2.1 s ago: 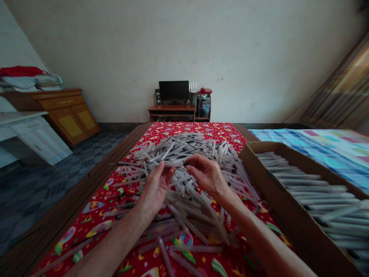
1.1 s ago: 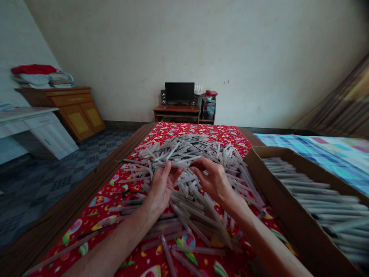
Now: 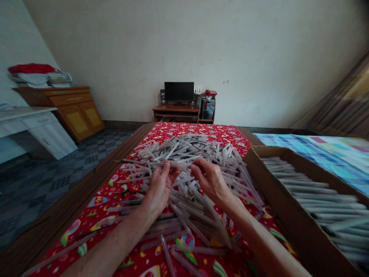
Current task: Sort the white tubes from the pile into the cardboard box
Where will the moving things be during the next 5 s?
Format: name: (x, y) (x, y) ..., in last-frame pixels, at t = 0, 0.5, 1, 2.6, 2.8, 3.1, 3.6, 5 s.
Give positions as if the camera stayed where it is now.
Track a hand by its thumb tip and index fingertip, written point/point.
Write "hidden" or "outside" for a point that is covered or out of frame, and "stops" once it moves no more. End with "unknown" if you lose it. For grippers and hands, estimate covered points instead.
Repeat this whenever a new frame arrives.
translucent white pen tube: (178, 165) (178, 165) (178, 166) (174, 165) (177, 169) (181, 175) (182, 170) (187, 173)
left hand: (172, 162)/(171, 164) (172, 161)/(171, 164) (173, 162)/(171, 165) (181, 169)/(182, 169) unknown
right hand: (193, 166)/(192, 174) (192, 169)/(192, 176) (190, 168)/(190, 176) (200, 184)/(192, 183) (197, 175)/(196, 174) (203, 158)/(204, 163) (195, 168)/(194, 167) (196, 172)/(197, 178)

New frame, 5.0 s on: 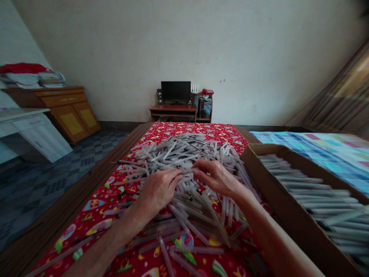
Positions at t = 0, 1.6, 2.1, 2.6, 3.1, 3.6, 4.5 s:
translucent white pen tube: (184, 172) (343, 212) stops
translucent white pen tube: hidden hidden hidden hidden (169, 174) (178, 180) (182, 171)
thin dark pen refill: hidden hidden hidden hidden hidden (197, 147) (206, 153)
left hand: (181, 177)/(185, 174) (168, 169)/(174, 166) (167, 173)/(176, 168) (170, 172)/(173, 171) (172, 170)/(171, 157) (181, 181)/(181, 176) (183, 175)/(187, 169)

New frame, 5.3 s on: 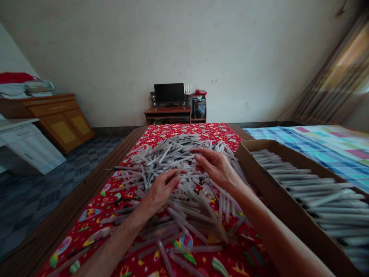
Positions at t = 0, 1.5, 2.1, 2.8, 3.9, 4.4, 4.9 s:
left hand: (181, 176)/(185, 173) (183, 180)/(185, 184) (182, 180)/(185, 177) (181, 182)/(187, 178) (182, 183)/(188, 179) (182, 181)/(187, 179) (181, 180)/(185, 177)
right hand: (196, 155)/(190, 154) (194, 169)/(190, 168) (192, 171)/(190, 172) (191, 171)/(197, 182) (192, 170)/(198, 178) (191, 173)/(194, 178) (192, 173)/(192, 177)

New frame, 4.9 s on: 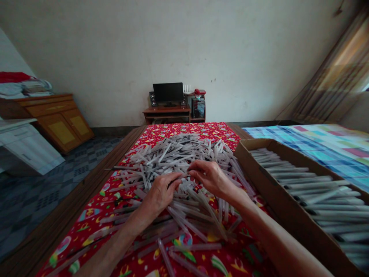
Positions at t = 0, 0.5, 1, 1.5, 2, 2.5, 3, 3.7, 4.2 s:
translucent white pen tube: (184, 175) (172, 168) (162, 172) (159, 169) (164, 173) (156, 174) (155, 174) (172, 162) (163, 181)
left hand: (180, 179)/(184, 176) (176, 172)/(178, 173) (163, 164)/(158, 165) (157, 161)/(152, 165) (158, 165)/(154, 169) (156, 165)/(152, 170) (155, 166)/(154, 171) (159, 161)/(157, 160) (140, 161)/(139, 177)
right hand: (191, 172)/(191, 175) (192, 172)/(196, 178) (192, 178)/(193, 177) (183, 174)/(184, 174) (180, 184)/(179, 189) (170, 186)/(177, 195) (173, 187)/(180, 193) (188, 169)/(191, 178) (182, 189)/(181, 193)

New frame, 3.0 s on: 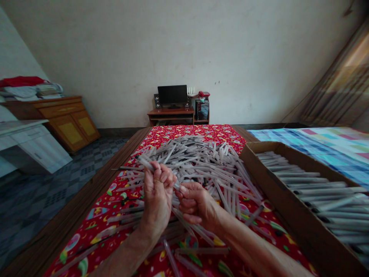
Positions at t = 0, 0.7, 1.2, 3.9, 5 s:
translucent white pen tube: (163, 175) (178, 164) (169, 182) hidden hidden
left hand: (164, 167)/(162, 172) (165, 162)/(164, 161) (147, 162)/(146, 178) (177, 172)/(177, 167) (176, 166)/(173, 168)
right hand: (180, 189)/(187, 195) (194, 171)/(197, 180) (188, 191)/(187, 195) (293, 189)/(277, 181) (196, 162)/(195, 163)

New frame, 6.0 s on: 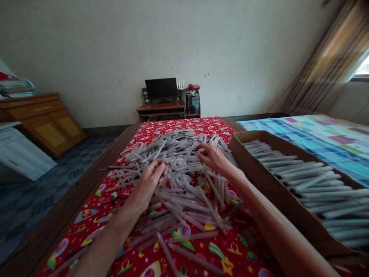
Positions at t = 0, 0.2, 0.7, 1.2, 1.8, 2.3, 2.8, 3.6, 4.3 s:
translucent white pen tube: (164, 169) (164, 169) (175, 172) (177, 172) (179, 175) (175, 167) (152, 167) (179, 168) (180, 169)
thin dark pen refill: (197, 152) (203, 144) (194, 151) (190, 155) (188, 161) hidden hidden hidden hidden
left hand: (169, 164)/(167, 165) (169, 165)/(168, 165) (179, 173)/(180, 174) (180, 174)/(183, 176) (183, 176)/(185, 177) (177, 171)/(180, 172) (156, 160)/(155, 161) (178, 174)/(183, 175) (178, 176)/(183, 172)
right hand: (200, 153)/(196, 151) (204, 144)/(200, 144) (203, 135)/(198, 145) (199, 139)/(194, 149) (192, 146)/(185, 157) (194, 149)/(191, 156) (199, 173)/(199, 174) (191, 159)/(186, 158) (191, 163)/(185, 163)

